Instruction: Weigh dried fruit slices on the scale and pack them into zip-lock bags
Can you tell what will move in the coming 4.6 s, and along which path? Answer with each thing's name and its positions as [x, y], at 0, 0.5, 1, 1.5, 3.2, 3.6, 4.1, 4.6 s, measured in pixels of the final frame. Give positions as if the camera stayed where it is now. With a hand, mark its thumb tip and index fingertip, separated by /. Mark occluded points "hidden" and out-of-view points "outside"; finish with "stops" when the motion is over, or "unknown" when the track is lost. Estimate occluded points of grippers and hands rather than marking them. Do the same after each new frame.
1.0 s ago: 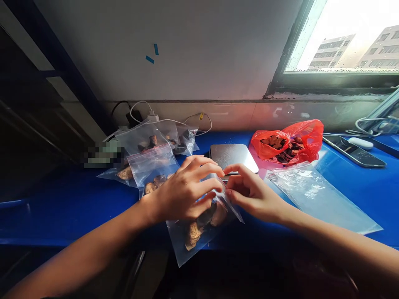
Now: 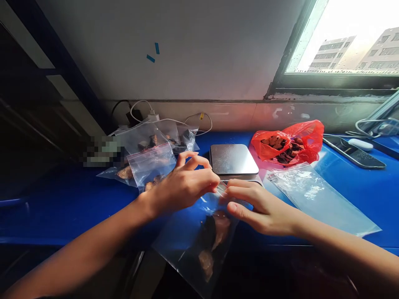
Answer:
clear zip-lock bag: [199, 239] [204, 174] [228, 184] [359, 152] [279, 111] [233, 149] [234, 168] [231, 219]
red plastic bag of dried fruit slices: [287, 145] [287, 145] [287, 145] [296, 147] [290, 139] stops
left hand: [214, 183]/[212, 189] [179, 144]/[178, 145] [190, 159]/[193, 163] [297, 137]/[293, 134] [221, 160]/[222, 146] [211, 152]/[206, 156] [199, 152]/[188, 167] [210, 190]/[201, 200]
right hand: [226, 206]/[229, 213] [244, 146]/[241, 128] [254, 186]/[241, 178] [357, 161]/[375, 153] [391, 61]/[338, 72] [271, 138]/[267, 134] [288, 159]/[248, 175] [241, 180]/[244, 192]

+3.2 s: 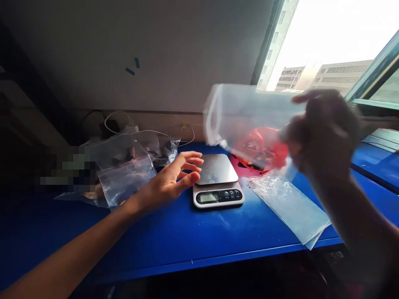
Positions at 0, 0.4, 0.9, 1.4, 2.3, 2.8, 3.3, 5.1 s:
clear zip-lock bag: [252, 126] [214, 160] [215, 179] [215, 234] [221, 222] [247, 242] [231, 232] [290, 201]
clear zip-lock bag: [128, 181] [128, 181] [128, 181] [128, 181] [128, 181] [128, 181] [128, 181] [145, 194]
left hand: [202, 174]/[203, 159] [193, 165]/[189, 169] [181, 166]/[170, 182] [192, 205]/[183, 216] [186, 187]/[173, 197] [207, 203]/[201, 210] [201, 204]/[190, 216] [140, 168]/[138, 165]
right hand: [315, 98]/[286, 101] [246, 151]/[243, 147] [258, 171]/[228, 187] [222, 192]/[226, 203] [229, 173]/[229, 183] [211, 200]/[213, 203] [219, 183]/[220, 188] unknown

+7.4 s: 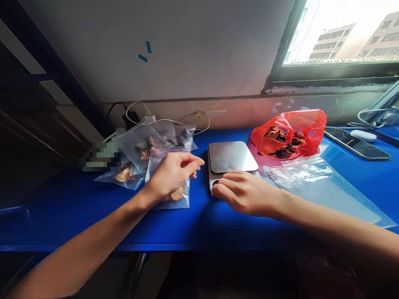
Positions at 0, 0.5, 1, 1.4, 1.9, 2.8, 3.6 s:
clear zip-lock bag: [168, 176] [168, 176] [165, 180] [163, 183] [186, 221] [189, 216] [185, 230]
left hand: [204, 165]/[205, 166] [181, 152]/[184, 149] [177, 158]/[175, 152] [175, 157]/[173, 156] [213, 181]/[211, 187] [217, 187]/[215, 188] [205, 180]/[203, 184]
right hand: [219, 189]/[223, 195] [216, 204]/[221, 207] [214, 210]/[210, 201] [213, 210]/[208, 202] [214, 183]/[221, 192] [217, 186]/[226, 202] [218, 187]/[220, 190]

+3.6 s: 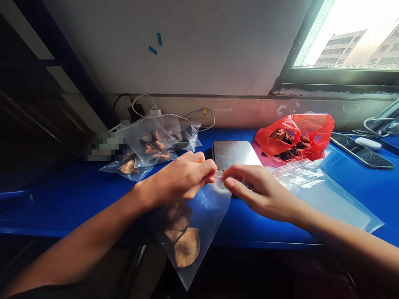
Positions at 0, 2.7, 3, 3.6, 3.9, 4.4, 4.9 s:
clear zip-lock bag: [324, 194] [324, 194] [324, 194] [344, 191] [345, 198] stops
clear zip-lock bag: [192, 223] [320, 100] [229, 165] [221, 167] [198, 208] [208, 242] [218, 237]
stack of empty zip-lock bags: [322, 199] [322, 199] [322, 199] [335, 198] stops
left hand: [210, 175]/[208, 180] [221, 173]/[219, 136] [200, 140]/[195, 126] [204, 142]/[201, 141] [202, 143]/[203, 158] [221, 184]/[216, 189] [222, 181]/[218, 186]
right hand: [225, 183]/[225, 186] [318, 121]/[295, 112] [265, 172]/[248, 159] [277, 172]/[277, 161] [259, 148]/[263, 150] [226, 180]/[228, 184] [230, 183]/[228, 186]

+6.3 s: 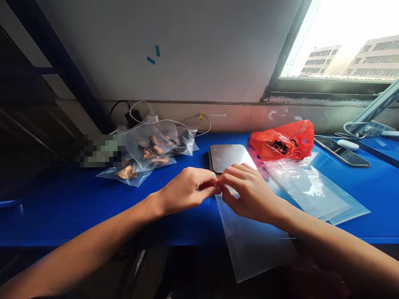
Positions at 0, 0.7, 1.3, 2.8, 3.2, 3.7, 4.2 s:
clear zip-lock bag: [252, 231] [251, 229] [240, 195] [321, 189] [327, 190] stops
clear zip-lock bag: [148, 145] [148, 145] [148, 145] hidden [159, 130] [203, 153] [207, 159]
left hand: [220, 189]/[214, 195] [217, 187]/[215, 195] [207, 174]/[206, 184] unknown
right hand: [224, 188]/[221, 191] [226, 185]/[225, 188] [246, 156]/[245, 159] [315, 157]/[315, 154] [266, 145]/[271, 126] [209, 183]/[209, 170] [215, 197]/[210, 173]

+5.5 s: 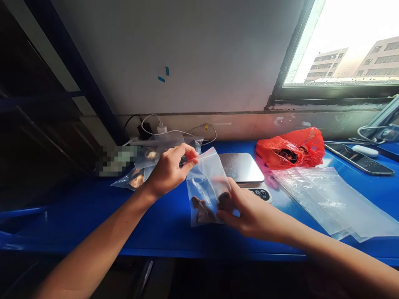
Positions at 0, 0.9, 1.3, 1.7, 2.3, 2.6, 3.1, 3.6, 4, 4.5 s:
clear zip-lock bag: [208, 189] [196, 210] [203, 223] [206, 219] [206, 221] [200, 213] [266, 120] outside [382, 146] [294, 133]
red plastic bag of dried fruit slices: [291, 149] [291, 149] [291, 149] [291, 149] [291, 149] [291, 149] [291, 149] [291, 149] [295, 146] [299, 144]
left hand: [197, 160]/[195, 159] [202, 167]/[202, 170] [220, 192]/[222, 194] [220, 192]/[226, 191] [215, 189]/[219, 196] [209, 180]/[213, 182] [227, 106]/[224, 110] [321, 135]/[307, 104] [283, 131]/[284, 124] [278, 142]/[272, 120]
right hand: [221, 214]/[210, 187] [221, 225]/[211, 211] [219, 195]/[227, 205] [224, 193]/[231, 203] [230, 188]/[231, 193] [217, 206]/[226, 211] [286, 199]/[283, 165] [391, 145]/outside [384, 162]/[398, 157] [313, 121]/[311, 123]

